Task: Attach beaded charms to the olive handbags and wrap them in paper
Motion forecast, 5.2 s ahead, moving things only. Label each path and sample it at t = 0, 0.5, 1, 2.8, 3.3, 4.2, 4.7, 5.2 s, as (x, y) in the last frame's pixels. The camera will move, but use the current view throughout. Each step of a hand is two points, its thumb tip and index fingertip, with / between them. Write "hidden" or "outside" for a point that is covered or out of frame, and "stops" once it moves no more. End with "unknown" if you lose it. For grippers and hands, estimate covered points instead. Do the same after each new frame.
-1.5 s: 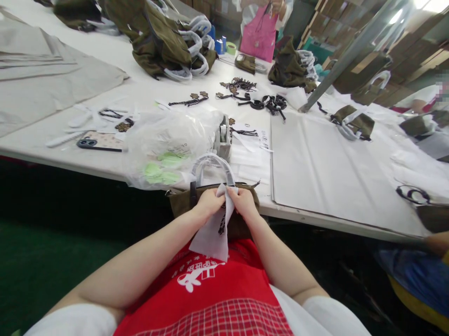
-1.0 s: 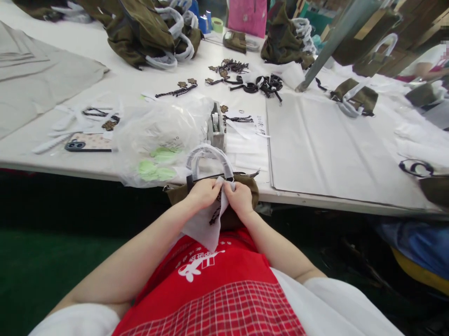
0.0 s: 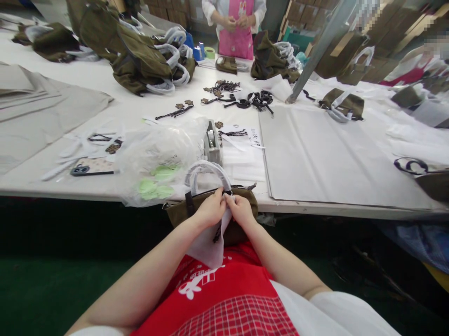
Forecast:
white wrapping paper sheet: (212, 238) (214, 221) (217, 208) (211, 229) (211, 229) (210, 237) (206, 235) (203, 236)
dark beaded charm: (217, 232) hidden hidden (215, 230) (215, 230) (214, 231) (211, 226) (207, 227)
left hand: (224, 201)/(225, 190) (216, 214)/(216, 203) (215, 219)/(221, 210) (224, 203)/(224, 211) (225, 203)/(223, 211) (226, 203)/(224, 212) (224, 200)/(226, 207) (216, 206)/(221, 213)
right hand: (227, 195)/(229, 208) (227, 196)/(228, 209) (228, 195)/(227, 209) (213, 147)/(214, 151) (212, 154)/(214, 158) (224, 202)/(230, 206) (221, 198)/(233, 207) (220, 209)/(223, 216)

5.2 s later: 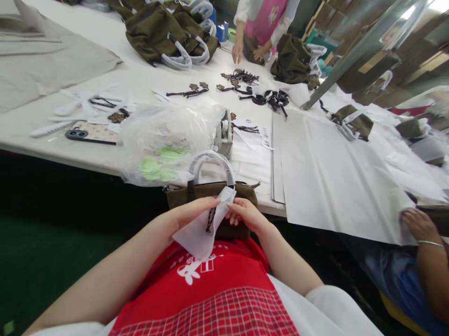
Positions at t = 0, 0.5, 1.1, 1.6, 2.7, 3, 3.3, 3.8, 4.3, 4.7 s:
white wrapping paper sheet: (206, 228) (213, 210) (213, 205) (210, 208) (205, 219) (204, 218) stops
left hand: (224, 200)/(225, 208) (210, 212)/(212, 200) (199, 226)/(213, 207) (205, 219)/(205, 205) (216, 208)/(217, 214) (215, 210)/(215, 216) (215, 214)/(214, 220) (215, 217)/(213, 221) (213, 214)/(212, 218) (213, 215)/(207, 218)
right hand: (227, 204)/(226, 211) (212, 203)/(216, 214) (217, 202)/(217, 213) (215, 196)/(213, 212) (206, 216)/(208, 217) (208, 216)/(209, 217) (214, 203)/(217, 212) (216, 202)/(220, 209) (213, 199)/(217, 208) (233, 149)/(234, 157)

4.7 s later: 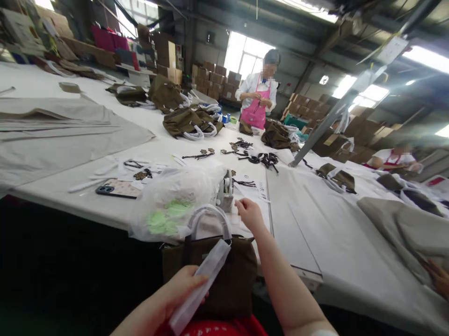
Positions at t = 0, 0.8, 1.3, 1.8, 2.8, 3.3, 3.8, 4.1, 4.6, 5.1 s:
white wrapping paper sheet: (201, 285) (202, 286) (204, 280) (205, 280) (196, 273) (197, 267) (192, 271) (188, 287) (191, 283) (192, 282)
left hand: (214, 276)/(207, 281) (213, 275)/(208, 279) (217, 278)/(212, 282) (216, 278)/(213, 283) (183, 305)/(186, 272) (174, 288)/(184, 285) (175, 290)/(178, 277) (175, 303)/(172, 308) stops
right hand: (234, 204)/(235, 211) (228, 202)/(229, 207) (224, 246)/(227, 253) (211, 270)/(218, 277) (195, 285)/(197, 286) (188, 278)/(191, 289) (190, 274)/(189, 291) (192, 313)/outside (227, 193)/(228, 195) (227, 203)/(227, 207)

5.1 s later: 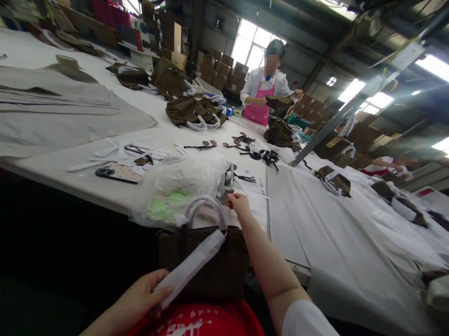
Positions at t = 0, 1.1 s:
right hand: (228, 196)/(227, 199) (179, 285)/(181, 298)

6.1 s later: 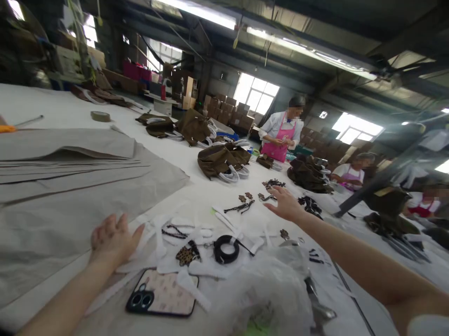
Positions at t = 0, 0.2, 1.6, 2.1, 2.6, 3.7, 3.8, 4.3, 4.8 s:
olive handbag with wrapped handles: (219, 161) (219, 161) hidden (229, 228) (308, 256) hidden hidden hidden hidden
olive handbag with wrapped handles: (240, 156) (240, 156) hidden (217, 199) stops
left hand: (139, 223)/(123, 218) (140, 213)/(125, 210) (140, 218)/(124, 211) unknown
right hand: (265, 204)/(268, 192) (244, 184)/(251, 179) unknown

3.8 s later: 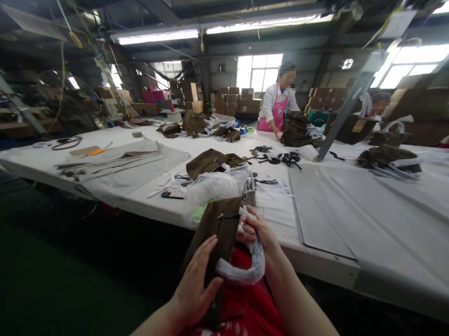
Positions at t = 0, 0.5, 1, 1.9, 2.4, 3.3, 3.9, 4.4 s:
olive handbag with wrapped handles: (214, 241) (221, 234) (235, 224) (233, 258) (207, 270) (191, 275) (203, 271) (211, 274)
left hand: (220, 277)/(217, 242) (192, 214)/(193, 220) (215, 199)/(213, 200) (202, 320)/(216, 277) unknown
right hand: (246, 217)/(248, 208) (259, 221)/(258, 216) (279, 235)/(280, 229) (236, 270)/(235, 233) (276, 275)/(266, 268) (201, 265)/(199, 265) (202, 293)/(204, 306) (194, 292)/(195, 297)

